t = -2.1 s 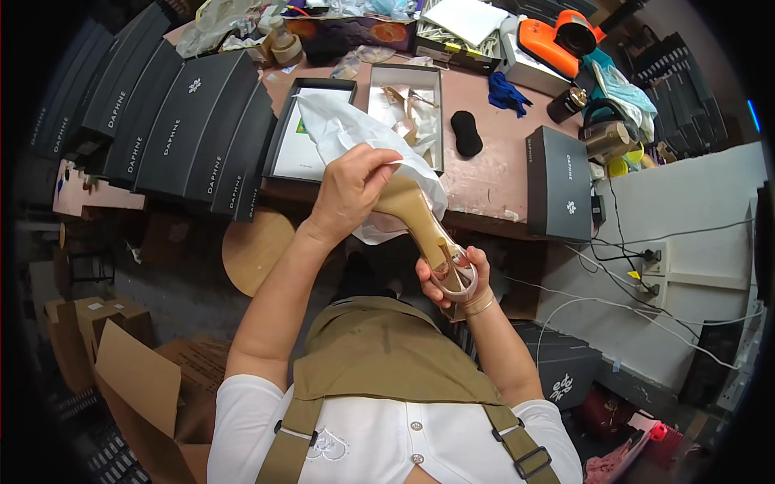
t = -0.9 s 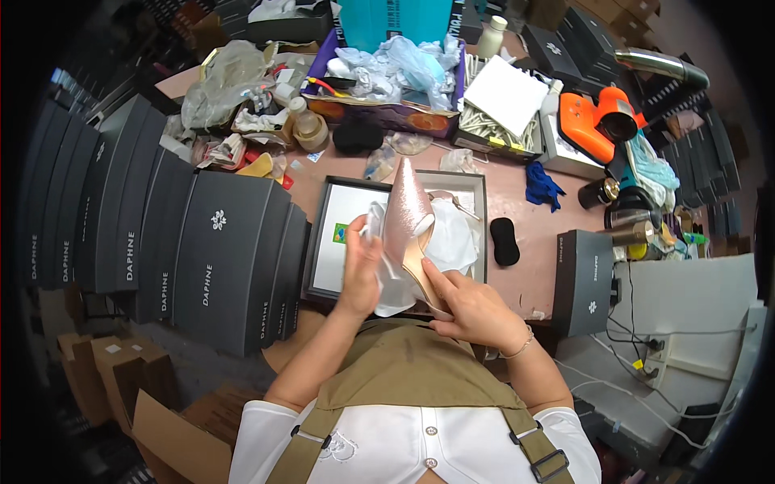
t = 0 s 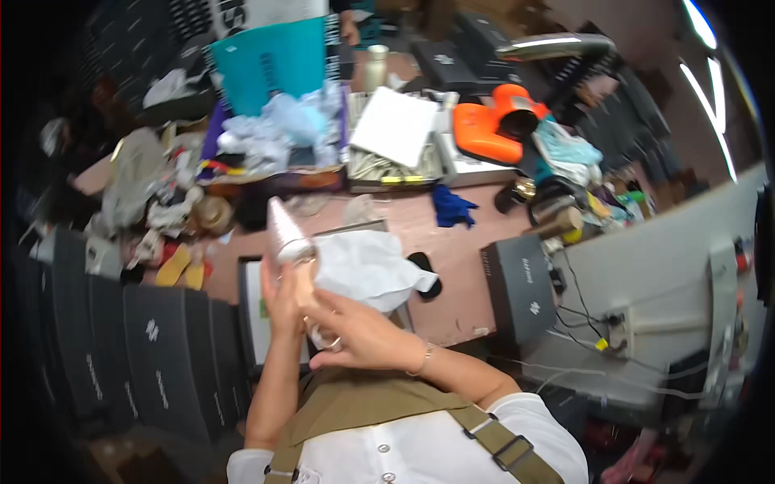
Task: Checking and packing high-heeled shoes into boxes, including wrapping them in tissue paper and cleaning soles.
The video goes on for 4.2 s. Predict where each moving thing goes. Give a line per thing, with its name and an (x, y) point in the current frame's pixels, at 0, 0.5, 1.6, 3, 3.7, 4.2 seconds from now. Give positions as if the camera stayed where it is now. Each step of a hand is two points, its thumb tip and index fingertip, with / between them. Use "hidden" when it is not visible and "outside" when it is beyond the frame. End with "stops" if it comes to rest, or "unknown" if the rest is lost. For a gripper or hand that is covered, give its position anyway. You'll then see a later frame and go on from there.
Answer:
pink glitter high-heeled shoe: (300, 272) (432, 299) hidden hidden hidden hidden
white fabric shoe bag: (366, 269) (336, 256) (405, 262) (466, 321) (336, 299) (330, 297)
pink glitter high-heeled shoe: (354, 269) (354, 269) (354, 269) (359, 287) (237, 303) (277, 303)
white fabric shoe bag: hidden hidden hidden hidden (263, 282) (304, 291)
left hand: (285, 262)/(272, 249) (278, 228)/(279, 216) (430, 340)/(448, 324) (370, 289)/(346, 278) (243, 298)/(237, 287) (289, 309)/(284, 299)
right hand: (322, 367)/(307, 311) (525, 343)/(470, 331) (466, 313)/(434, 286) (474, 326)/(468, 311) (352, 322)/(363, 301) (373, 288)/(379, 287)

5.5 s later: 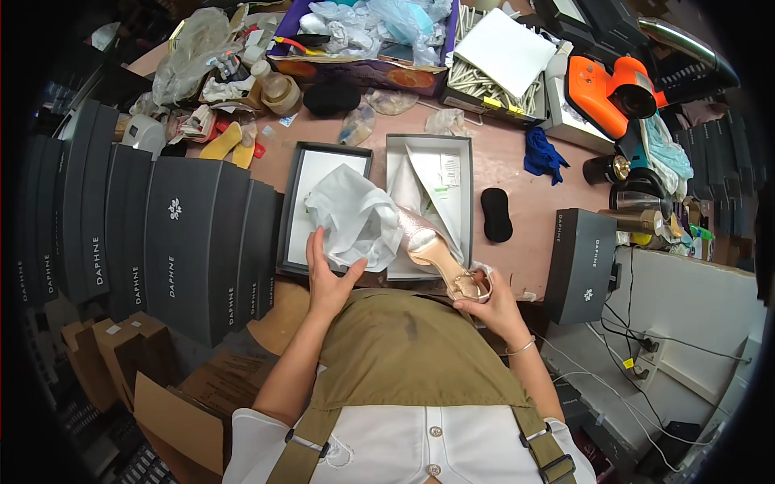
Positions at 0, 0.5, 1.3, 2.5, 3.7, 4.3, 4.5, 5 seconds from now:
pink glitter high-heeled shoe: (436, 254) (430, 260) (449, 289) (477, 248) hidden hidden hidden hidden
white fabric shoe bag: (354, 218) (343, 235) (415, 279) (473, 240) (421, 199) hidden hidden hidden
gray shoebox base: (429, 206) (429, 206) (429, 206) (429, 206) (429, 206) (423, 218) (416, 220) (584, 279)
gray DAPHNE shoebox lid: (322, 206) (322, 206) (322, 206) (322, 206) (322, 206) (421, 200) (419, 203) (608, 279)
left hand: (351, 254)/(321, 231) (313, 241)/(307, 234) (392, 263)/(394, 250) (454, 360)/(476, 317) (366, 239)/(354, 224) (378, 229)/(364, 216) (374, 227)/(375, 216) (552, 273)/(535, 247)
right hand: (456, 306)/(476, 273) (464, 317)/(458, 293) (519, 310)/(487, 301) (462, 228)/(457, 205) (439, 205)/(452, 179) (453, 218)/(460, 221) (444, 222)/(451, 219) (612, 301)/(609, 284)

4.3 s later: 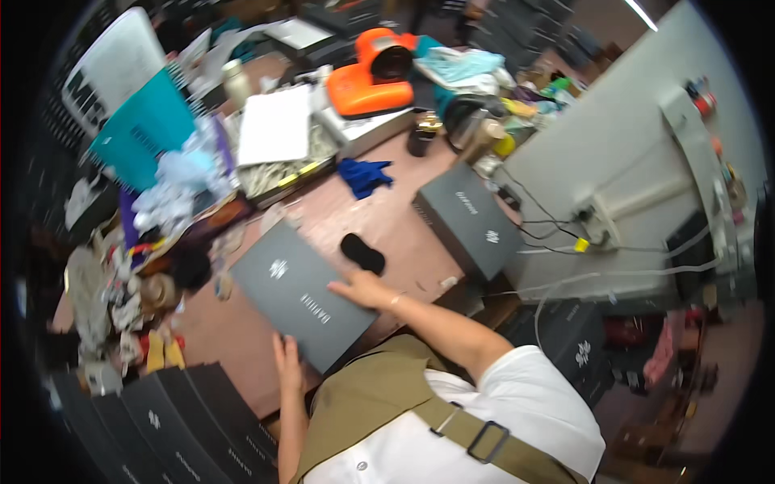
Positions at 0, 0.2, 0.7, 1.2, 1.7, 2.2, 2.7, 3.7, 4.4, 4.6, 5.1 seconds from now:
gray shoebox base: (312, 305) (310, 310) (471, 236) (481, 224) (460, 219) (459, 215) (459, 214) (466, 223) stops
gray DAPHNE shoebox lid: (300, 294) (302, 297) (480, 222) (486, 216) (466, 209) (465, 204) (467, 202) (495, 206) stops
gold thermos bottle: (481, 140) (481, 140) (481, 140) (481, 140) (481, 140) (477, 139) (461, 120) (455, 128) stops
black oval sponge: (362, 254) (362, 254) (362, 254) (362, 254) (362, 254) (362, 254) (362, 254) (362, 254) (362, 254) (362, 254) (302, 214)
gray DAPHNE shoebox lid: (163, 436) (163, 436) hidden hidden hidden hidden hidden (182, 425) (303, 307) (276, 321) (231, 374)
gray shoebox base: hidden hidden hidden hidden hidden hidden hidden (207, 431) (345, 361) (300, 303) (300, 303)
white fabric shoe bag: hidden hidden hidden hidden hidden hidden hidden hidden hidden (312, 292) (295, 319)
left hand: (290, 338)/(280, 333) (289, 337)/(287, 328) (431, 262)/(412, 250) (458, 233)/(452, 241) (428, 226)/(425, 235) (430, 222)/(425, 234) (435, 222)/(431, 233) (175, 466)/(174, 471) (280, 345)/(291, 339) (256, 365)/(235, 356) (312, 334)/(307, 317)
right hand: (331, 288)/(345, 282) (329, 295)/(339, 286) (514, 226)/(503, 215) (504, 153)/(501, 155) (479, 193)/(470, 205) (462, 148)/(476, 132) (451, 132)/(465, 119) (278, 418)/(248, 392) (337, 302)/(344, 314) (321, 355)/(314, 350) (311, 253)/(303, 222)

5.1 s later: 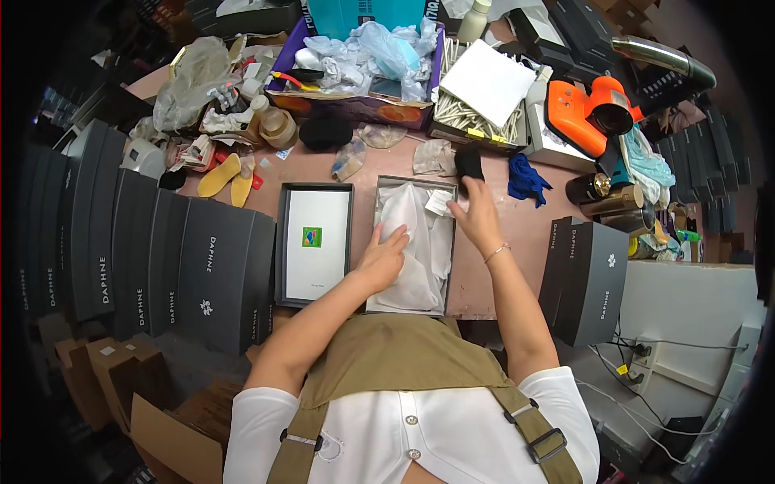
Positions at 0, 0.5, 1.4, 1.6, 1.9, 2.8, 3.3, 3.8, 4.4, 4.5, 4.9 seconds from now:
white fabric shoe bag: (407, 248) (368, 257) (375, 267) (274, 197) (305, 209) stops
pink glitter high-heeled shoe: hidden hidden hidden (423, 279) (404, 242) (360, 275) (372, 269) (386, 297) (384, 294) (369, 290) (344, 285)
crumpled tissue wad: hidden hidden hidden (402, 256) (388, 218) (398, 245) (402, 258) stops
left hand: (396, 268)/(403, 251) (338, 221)/(348, 214) (298, 248)/(307, 233) (203, 196)/(206, 189) (352, 273)/(337, 231) (321, 250)/(359, 244) (335, 245)/(366, 237) (349, 216)/(356, 212) (345, 220)/(350, 211) (332, 225)/(337, 216) (312, 225)/(330, 220)
right hand: (452, 205)/(466, 176) (384, 283)/(391, 279) (476, 263)/(452, 258) (494, 300)/(486, 297) (425, 301)/(435, 288) (375, 266)/(377, 261) (341, 235)/(349, 240) (334, 261)/(341, 252) (339, 275)/(340, 261) (372, 277)/(362, 262) (399, 213)/(401, 212)

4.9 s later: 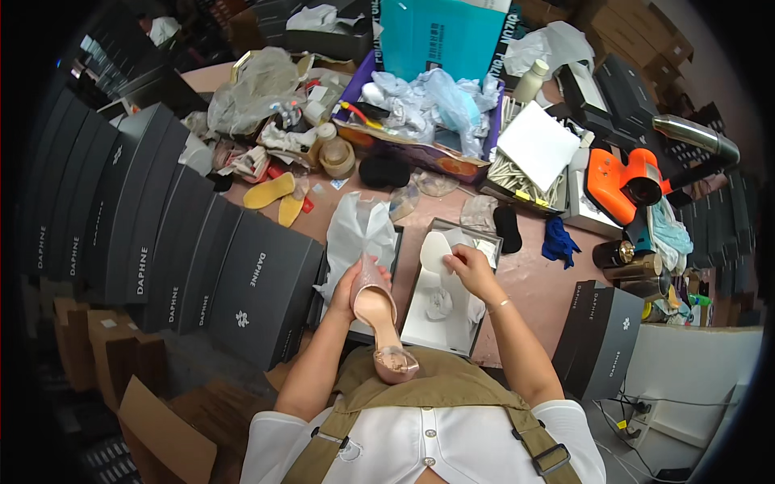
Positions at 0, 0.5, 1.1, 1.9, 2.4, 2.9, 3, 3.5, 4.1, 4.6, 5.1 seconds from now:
pink glitter high-heeled shoe: (380, 321) (402, 329) (410, 324) (432, 328) (388, 292) stops
white fabric shoe bag: (463, 278) (463, 278) (463, 278) (463, 278) (463, 278) (460, 270) (462, 283) (462, 273) (426, 256) (417, 305) (472, 285)
pink glitter high-heeled shoe: hidden hidden hidden hidden hidden hidden hidden hidden (410, 185) (517, 298) (430, 288)
white shoe toe insert: (436, 253) (392, 306) (404, 301) hidden hidden hidden hidden hidden hidden hidden hidden
crumpled tissue wad: (438, 304) (438, 304) (433, 300) (418, 296) hidden hidden hidden hidden hidden hidden hidden
left hand: (357, 260)/(374, 257) (372, 261)/(398, 267) (383, 284)/(405, 283) (413, 304)/(420, 293) (421, 277)/(420, 261) (443, 319)/(448, 296) (434, 319)/(437, 303) (433, 317)/(441, 294) (400, 280)/(423, 267) (351, 300)/(356, 281) (395, 264)/(444, 280)
right hand: (442, 261)/(444, 260) (400, 322)/(404, 305) (437, 305)/(436, 287) (419, 298)/(434, 260) (474, 273)/(476, 251) (470, 269)/(473, 259) (475, 258)/(478, 255) (483, 260)/(491, 254) (430, 335)/(431, 328) (537, 295)/(536, 272) (455, 373)/(454, 338)

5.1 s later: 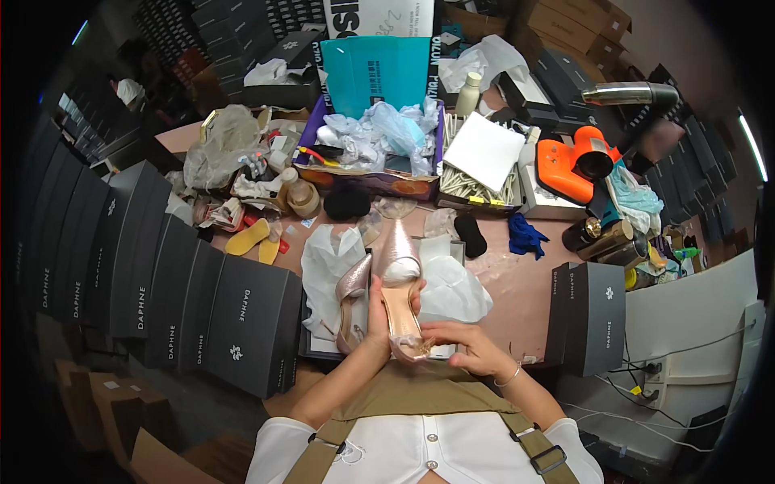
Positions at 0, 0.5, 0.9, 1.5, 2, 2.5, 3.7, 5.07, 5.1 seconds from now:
pink glitter high-heeled shoe: (400, 294) (377, 301) (387, 321) (392, 321) (392, 338) (402, 346) (386, 334) (400, 327) (400, 324)
white shoe toe insert: hidden (371, 284) (381, 296) (412, 273) (412, 273) (412, 273) (406, 278) hidden hidden
crumpled tissue wad: (401, 269) (429, 290) (428, 291) (424, 292) (424, 292) (424, 292) hidden (394, 298) (394, 297)
left hand: (367, 280)/(413, 287) (347, 287)/(386, 289) (349, 302)/(388, 302) (360, 303)/(385, 290) (360, 266)/(365, 272) (377, 269)/(386, 278) (353, 308)/(385, 304) (387, 312)/(399, 310) (389, 313)/(401, 311)
right hand: (437, 367)/(430, 335) (424, 293)/(426, 289) (396, 310)/(396, 306) (363, 302)/(365, 297) (352, 321)/(361, 315) (366, 330)/(367, 305) (414, 284)/(407, 274) (401, 306)/(404, 291) (404, 299)/(408, 285)

